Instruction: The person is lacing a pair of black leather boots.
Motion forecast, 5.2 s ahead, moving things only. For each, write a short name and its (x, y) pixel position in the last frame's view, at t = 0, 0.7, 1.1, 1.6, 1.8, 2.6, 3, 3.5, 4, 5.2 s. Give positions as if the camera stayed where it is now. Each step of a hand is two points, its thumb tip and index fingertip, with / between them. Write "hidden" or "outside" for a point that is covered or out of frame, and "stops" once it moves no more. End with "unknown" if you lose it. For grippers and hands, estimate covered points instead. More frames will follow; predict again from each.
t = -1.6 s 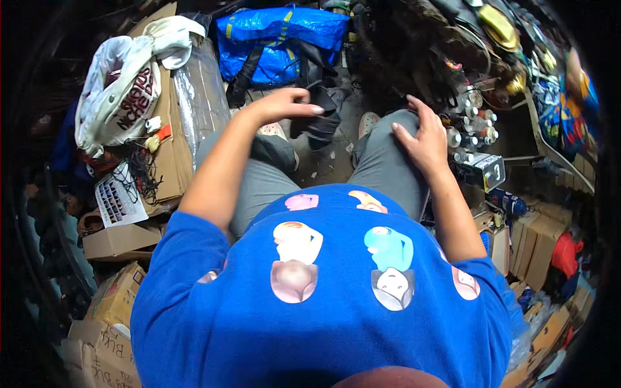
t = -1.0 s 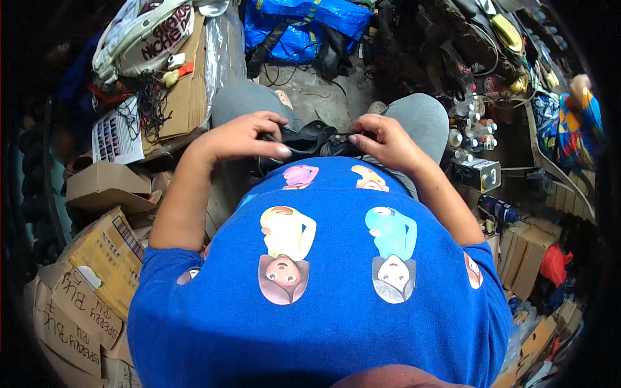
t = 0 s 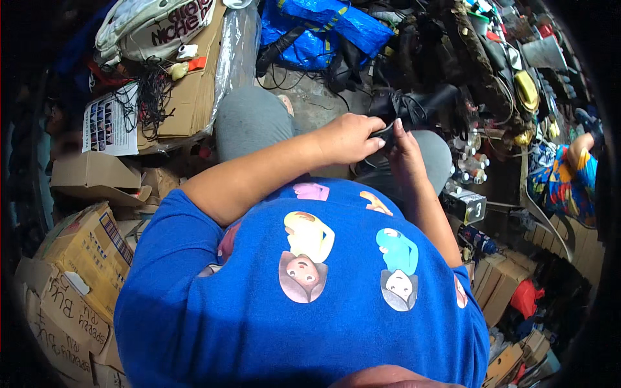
black leather boot upper: (406, 114) (370, 146) (366, 146) (360, 125) (362, 118) (368, 115) (366, 122) (369, 94) (356, 81) (385, 85)
black lace: (408, 105) hidden hidden (387, 111) (386, 108) (396, 105) (393, 105) (387, 87) (365, 64) (399, 87)
long metal needle: hidden hidden hidden (308, 31) (310, 15) hidden hidden hidden hidden hidden
left hand: (383, 143)/(378, 132) (318, 84)/(319, 81) (315, 86)/(314, 85) (308, 39)/(308, 31) (290, 3)/(296, 1) (384, 0)/(394, 2) (355, 40)/(360, 37) (359, 96)/(360, 91) (331, 63)/(362, 75) (361, 85)/(349, 82)
right hand: (398, 122)/(383, 123) (387, 139)/(371, 142) (384, 139)/(370, 143) (375, 117)/(364, 127) (376, 111)/(366, 122) (383, 112)/(374, 116) (377, 115)/(370, 125) (387, 120)/(382, 122) (412, 101)/(405, 79) (448, 86)/(450, 65)

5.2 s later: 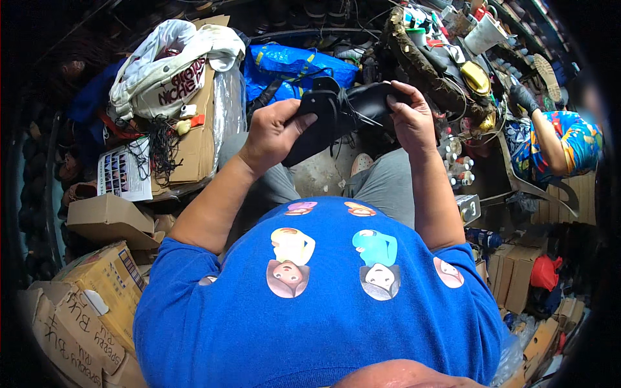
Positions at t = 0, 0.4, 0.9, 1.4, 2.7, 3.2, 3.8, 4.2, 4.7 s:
black leather boot upper: (337, 114) (326, 123) (328, 126) (334, 118) (355, 124) (359, 134) (353, 142) (353, 144) (347, 140)
black lace: (347, 113) (340, 113) (340, 111) (343, 119) (359, 122) (368, 130) (366, 133) (364, 135) (357, 133)
left hand: (314, 119)/(306, 119) (309, 110)/(316, 111) (324, 116)/(318, 123) (332, 123)/(322, 119) (336, 125)/(323, 126) (330, 127)/(346, 109) (348, 131)/(352, 122) (341, 134)/(347, 130) (293, 95)/(297, 89)
right hand: (391, 99)/(390, 81) (382, 106)/(377, 92) (347, 111)/(348, 106) (336, 117)/(337, 122) (386, 118)/(382, 120) (391, 115)/(376, 114) (385, 116)/(370, 115) stops

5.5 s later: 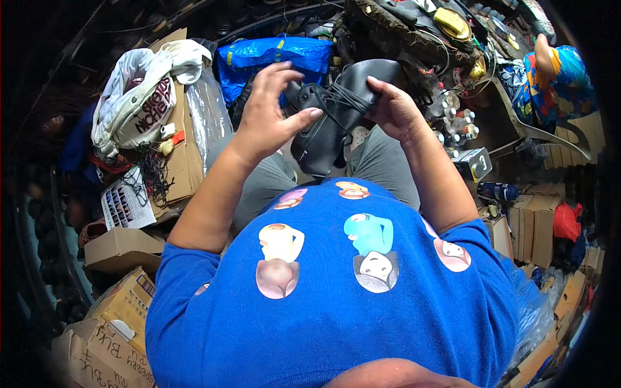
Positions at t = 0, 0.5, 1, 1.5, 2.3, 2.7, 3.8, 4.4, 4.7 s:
black leather boot upper: (337, 112) (313, 85) (305, 102) (274, 93) (355, 147) (360, 151) (367, 142) (365, 138) (351, 138)
black lace: (346, 100) (315, 54) (310, 85) (390, 59) (407, 180) hidden hidden hidden hidden
left hand: (316, 114)/(305, 87) (281, 93)/(302, 90) (272, 115)/(298, 109) (245, 116)/(239, 105) (344, 199)/(345, 185) (347, 141)/(352, 142) (357, 124)/(361, 112) (355, 177)/(370, 138) (345, 174)/(359, 142)
right hand: (368, 79)/(356, 81) (355, 84)/(341, 54) (346, 91)/(339, 92) (496, 71)/(492, 70) (493, 188)/(502, 188) (378, 154)/(390, 118) (388, 132)/(385, 136) (376, 141)/(383, 153) (367, 136)/(377, 144)

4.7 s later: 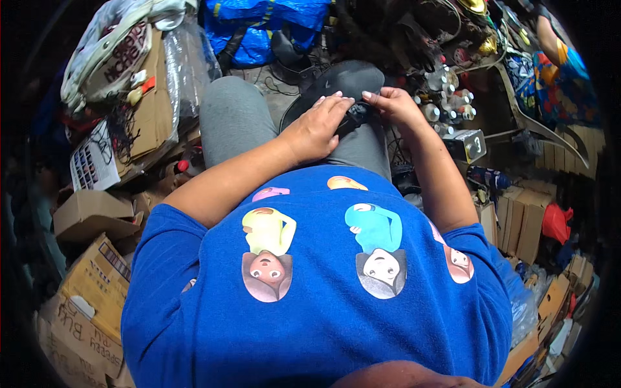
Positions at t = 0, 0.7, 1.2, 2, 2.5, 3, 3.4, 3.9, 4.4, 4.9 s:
black leather boot upper: (342, 95) (332, 93) (328, 97) (332, 116) stops
black lace: hidden (361, 115) (358, 120) (339, 123) (327, 121) (345, 131) (350, 139) (341, 122) (343, 120) (336, 123)
left hand: (331, 134)/(350, 98) (331, 155)/(331, 112) (324, 152)/(329, 132) (226, 218)/(207, 194) unknown
right hand: (360, 94)/(370, 105) (333, 102)/(357, 102) (340, 102)/(345, 100) (390, 124)/(398, 120) (475, 117)/(476, 111) (542, 145)/(541, 136) (458, 98)/(436, 79) (414, 166)/(406, 163) (362, 127)/(368, 115) (392, 121)/(388, 113)

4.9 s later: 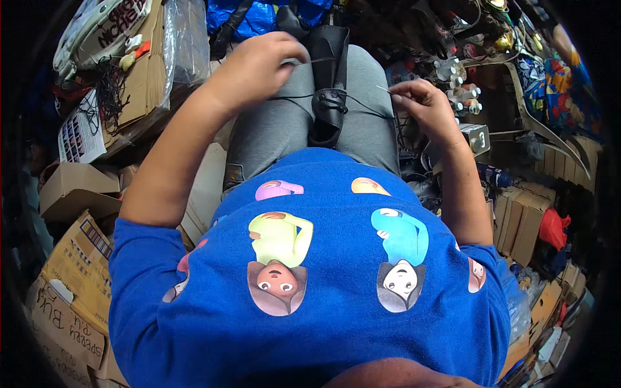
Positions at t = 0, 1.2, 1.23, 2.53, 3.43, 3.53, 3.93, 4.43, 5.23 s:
black leather boot upper: (328, 89) (326, 95) (326, 95) (323, 92) (321, 93) (321, 91) (320, 90) (318, 92) (317, 81)
left hand: (282, 65)/(299, 56) (329, 67)/(342, 68) (330, 69)/(340, 68) (323, 65)/(341, 67) (326, 67)/(340, 68) (324, 70)/(340, 68) (319, 71)/(342, 72) (323, 70)/(339, 71) (305, 105)/(306, 94)
right hand: (393, 101)/(389, 93) (363, 91)/(357, 84) (363, 91)/(356, 84) (355, 87)/(350, 80) (358, 89)/(347, 80) (357, 92)/(346, 81) (358, 82)/(345, 77) (350, 79)/(341, 78) (350, 96)/(338, 87)

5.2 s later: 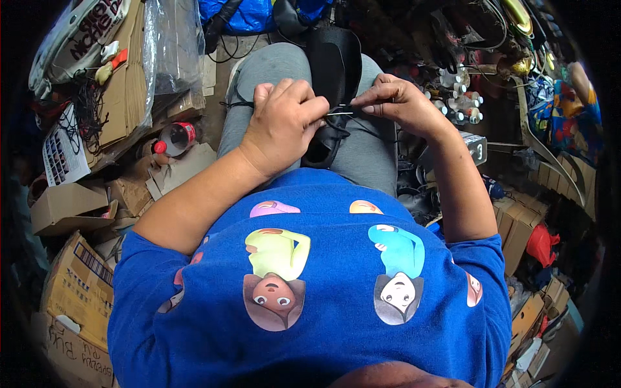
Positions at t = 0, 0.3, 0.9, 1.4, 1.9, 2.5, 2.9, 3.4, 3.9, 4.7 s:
black lace: (344, 120) (345, 115) (342, 117) (341, 116) (340, 116) (339, 119) (339, 119) (338, 116) (335, 111) (301, 106)
left hand: (317, 123)/(320, 112) (312, 119)/(322, 116) (312, 118)/(325, 115) (313, 118)/(323, 113) (315, 121)/(318, 112) (317, 123)/(318, 113) (318, 123)/(318, 114) (324, 72)/(327, 68) (326, 96)/(327, 85) (269, 95)/(276, 87)
right hand: (365, 113)/(353, 102) (362, 112)/(352, 101) (364, 108)/(354, 100) (360, 110)/(352, 101) (362, 114)/(354, 103) (364, 116)/(353, 107) (358, 113)/(348, 105) (365, 116)/(352, 108) (358, 113)/(354, 107) (360, 133)/(345, 114)

